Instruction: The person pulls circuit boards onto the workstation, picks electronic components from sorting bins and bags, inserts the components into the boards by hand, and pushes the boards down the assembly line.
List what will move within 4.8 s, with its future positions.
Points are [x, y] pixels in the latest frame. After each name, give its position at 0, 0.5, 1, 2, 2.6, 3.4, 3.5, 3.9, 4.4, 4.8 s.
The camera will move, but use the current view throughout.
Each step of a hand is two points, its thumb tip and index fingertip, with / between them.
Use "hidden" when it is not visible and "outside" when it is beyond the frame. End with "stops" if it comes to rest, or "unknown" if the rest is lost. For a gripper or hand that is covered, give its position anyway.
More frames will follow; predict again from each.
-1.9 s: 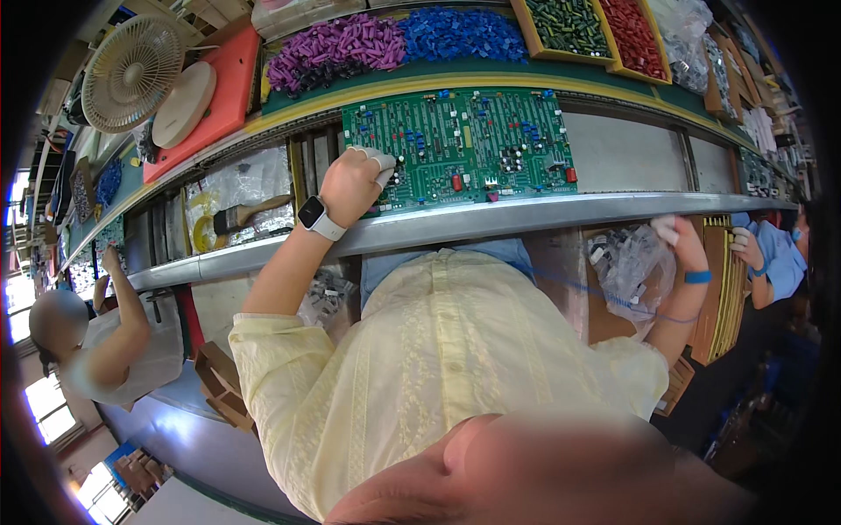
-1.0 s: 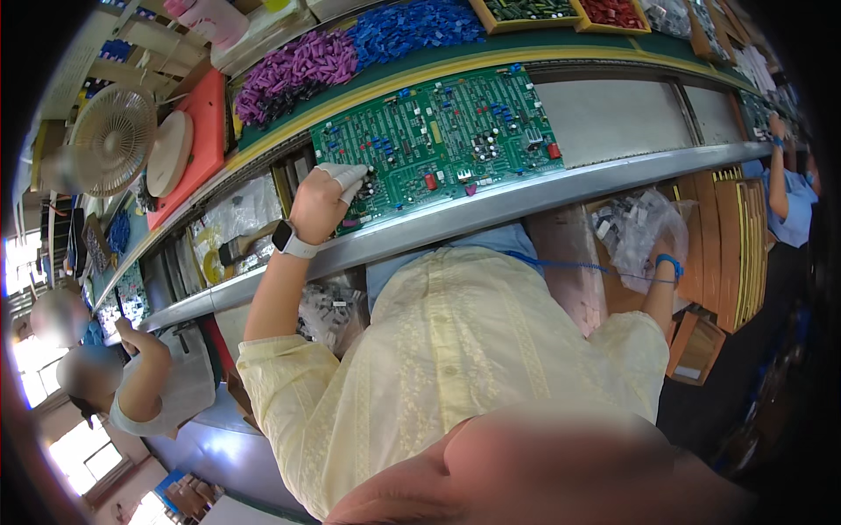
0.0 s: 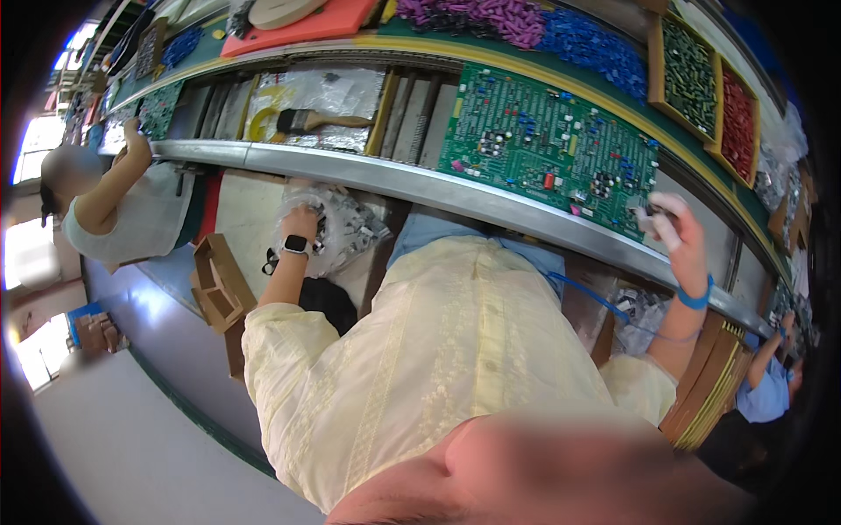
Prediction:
green circuit board: [553, 148] [553, 148] [553, 148] [553, 148] [553, 148] [553, 148] [553, 148] [572, 149] [712, 227] [750, 259]
small metal heat sink component: [644, 217] [560, 159] [539, 161] [539, 165] [544, 160] [552, 153] [552, 153] [552, 153] hidden hidden
left hand: [310, 220]/[308, 222] [304, 215]/[301, 217] [306, 216]/[303, 217] [339, 166]/[344, 142] [443, 159]/[454, 148] [438, 165]/[450, 155] [435, 162]/[452, 148] [436, 88]/[441, 71] [459, 84]/[464, 76] [455, 86]/[459, 80]
right hand: [656, 222]/[651, 203] [562, 169]/[557, 147] [539, 168]/[528, 145] [541, 175]/[528, 148] [514, 176]/[515, 157] [452, 232]/[439, 212] [430, 227]/[426, 209] [416, 209]/[429, 171] [611, 231]/[624, 223] [697, 253]/[705, 254]

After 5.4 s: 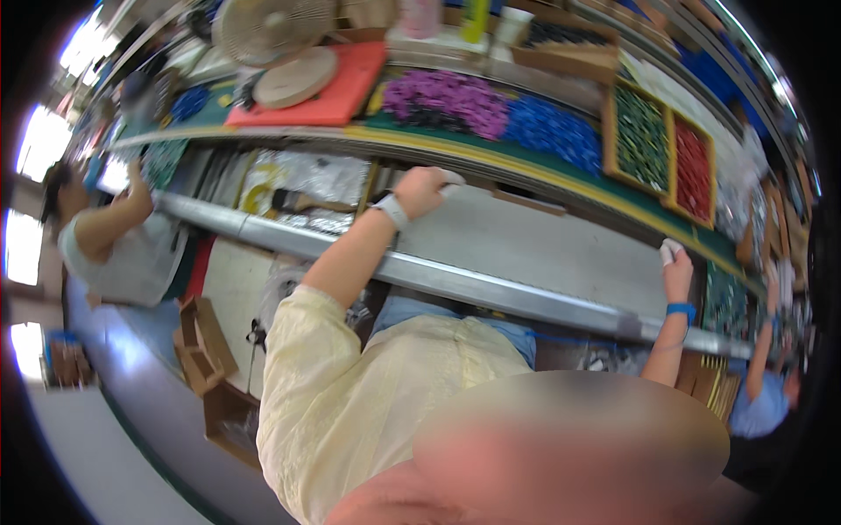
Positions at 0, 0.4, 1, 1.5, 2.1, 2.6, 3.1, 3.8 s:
left hand: [453, 188]/[457, 183] [456, 186]/[460, 179] [451, 187]/[455, 180] [450, 187]/[453, 179] [448, 188]/[451, 180] [447, 187]/[450, 181] [447, 186]/[450, 178] [367, 190]/[371, 176]
right hand: [664, 250]/[666, 244] [527, 226]/[525, 214] [534, 229]/[531, 216] stops

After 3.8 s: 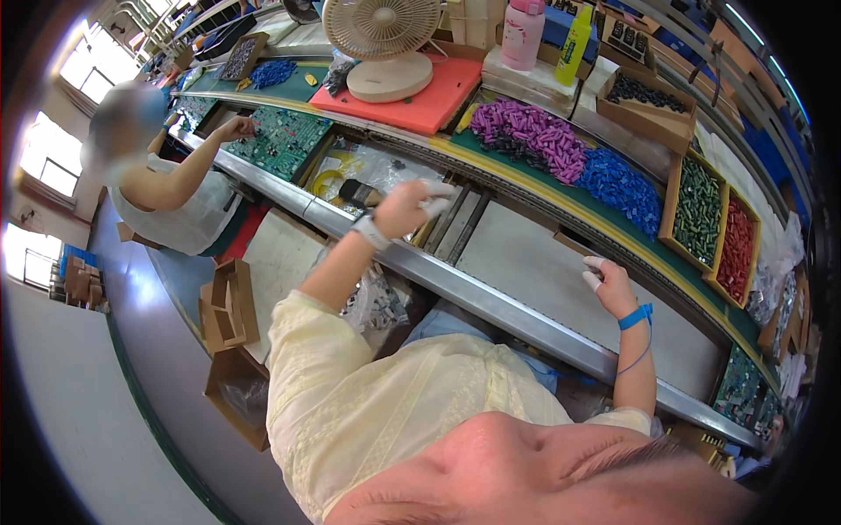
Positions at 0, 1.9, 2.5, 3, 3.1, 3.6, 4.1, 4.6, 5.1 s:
green circuit board: [279, 139] [332, 162] [407, 190] [482, 229] stops
left hand: [444, 203]/[450, 191] [288, 167]/[286, 149] [359, 194]/[362, 172] [442, 232]/[456, 223] [458, 207]/[467, 200] [485, 150]/[479, 144] [459, 176]/[465, 167] [420, 195]/[426, 188] [421, 204]/[428, 197]
right hand: [586, 275]/[587, 261] [589, 256]/[589, 245] [550, 182]/[553, 177] [544, 174]/[550, 170] [546, 175]/[552, 172] [524, 248]/[522, 240] [523, 252]/[524, 251] [520, 254]/[522, 251] [546, 250]/[548, 233]

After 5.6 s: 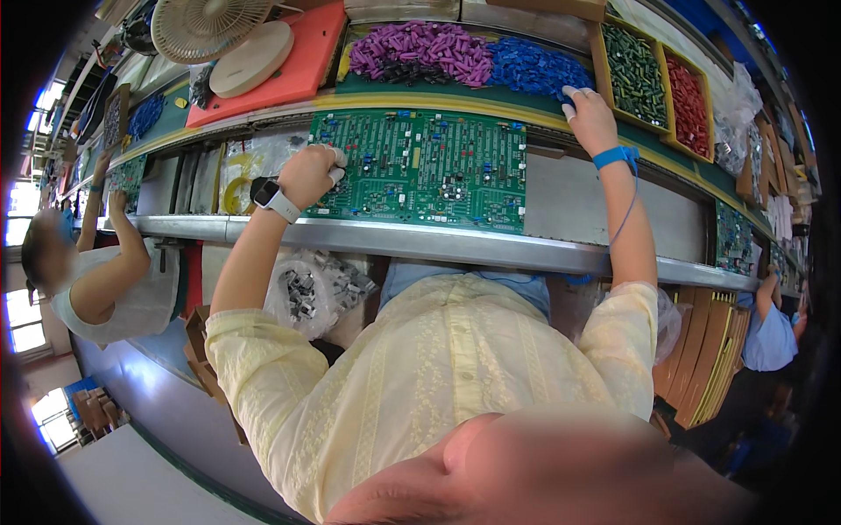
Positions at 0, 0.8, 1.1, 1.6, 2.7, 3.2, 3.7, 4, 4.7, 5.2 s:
left hand: [335, 173]/[339, 163] [505, 90]/[507, 85] [500, 91]/[500, 87] [472, 130]/[473, 119] [468, 139]/[470, 131] [471, 159]/[478, 154] [476, 157]/[481, 153] [479, 159]/[486, 150] [472, 81]/[466, 68] [461, 70]/[464, 59]
right hand: [565, 104]/[565, 91] [552, 111]/[549, 103] [530, 120]/[532, 114] [492, 161]/[482, 158] [535, 90]/[536, 82] [527, 98]/[530, 93] [510, 112]/[510, 105] [507, 117]/[504, 111] [487, 152]/[480, 147] [489, 153]/[482, 147]

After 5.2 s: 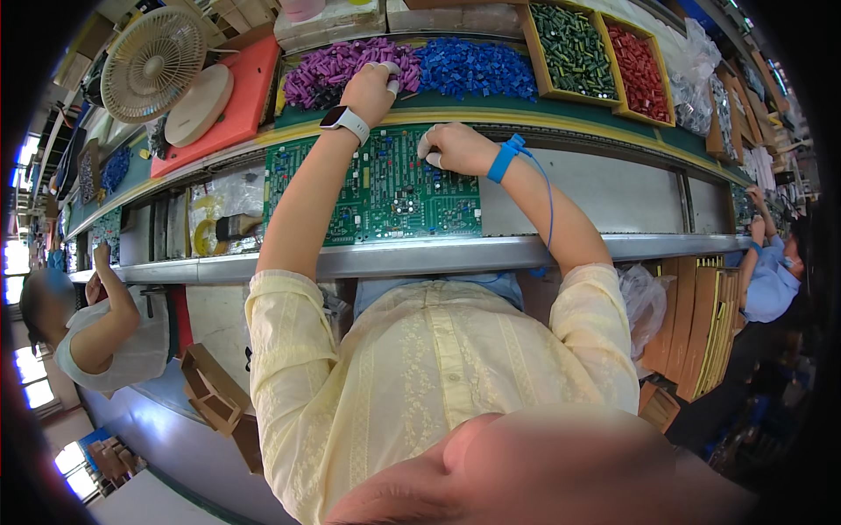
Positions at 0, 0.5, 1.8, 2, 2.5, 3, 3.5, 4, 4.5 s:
red capacitor: hidden hidden [631, 95] [533, 162] [477, 218] stops
purple capacitor: hidden [371, 80] [385, 234] hidden hidden hidden hidden hidden [393, 231]
left hand: [394, 82]/[396, 71] [382, 90]/[381, 80] [379, 236]/[382, 231] [378, 238]/[382, 234] [386, 233]/[393, 219] [407, 224]/[411, 206] [415, 213]/[419, 195] [440, 193]/[444, 174] [457, 152]/[468, 124]
right hand: [432, 161]/[426, 156] [557, 74]/[547, 61] [621, 88]/[623, 81] [538, 167]/[528, 151] [485, 221]/[482, 209] [535, 120]/[537, 105] [573, 67]/[575, 61] [578, 61]/[579, 57] [490, 127]/[484, 125]

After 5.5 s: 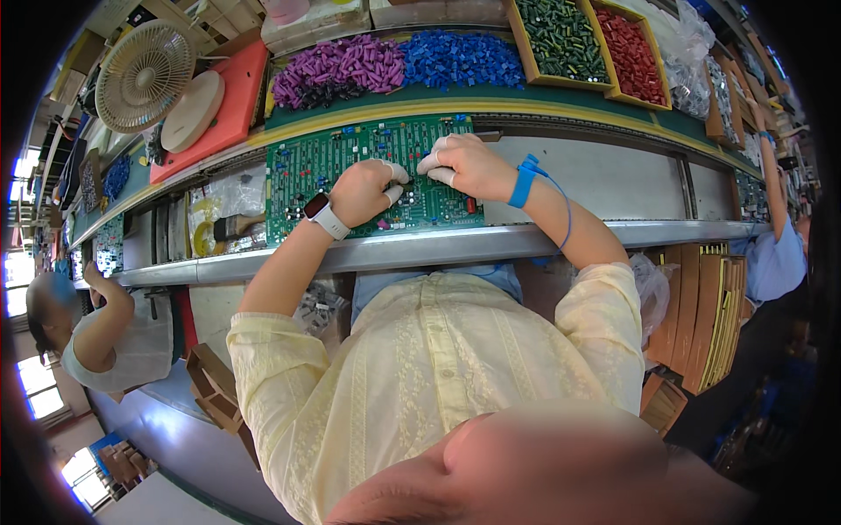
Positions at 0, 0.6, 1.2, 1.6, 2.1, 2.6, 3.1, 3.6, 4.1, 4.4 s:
left hand: [398, 190]/[403, 180] [403, 192]/[411, 185] [260, 257]/[255, 245] [268, 310]/[267, 308] [277, 305]/[276, 301] [312, 242]/[305, 227] [380, 218]/[379, 206] [385, 219]/[385, 210] [388, 220]/[388, 211] [377, 170]/[378, 156]
right hand: [435, 177]/[426, 171] [435, 177]/[428, 172] [433, 176]/[430, 172] [434, 173]/[429, 171] [446, 177]/[441, 166] [640, 287]/[640, 285] [635, 301]/[642, 293] [636, 299]/[644, 293] [641, 301]/[648, 292] [645, 303]/[651, 294]

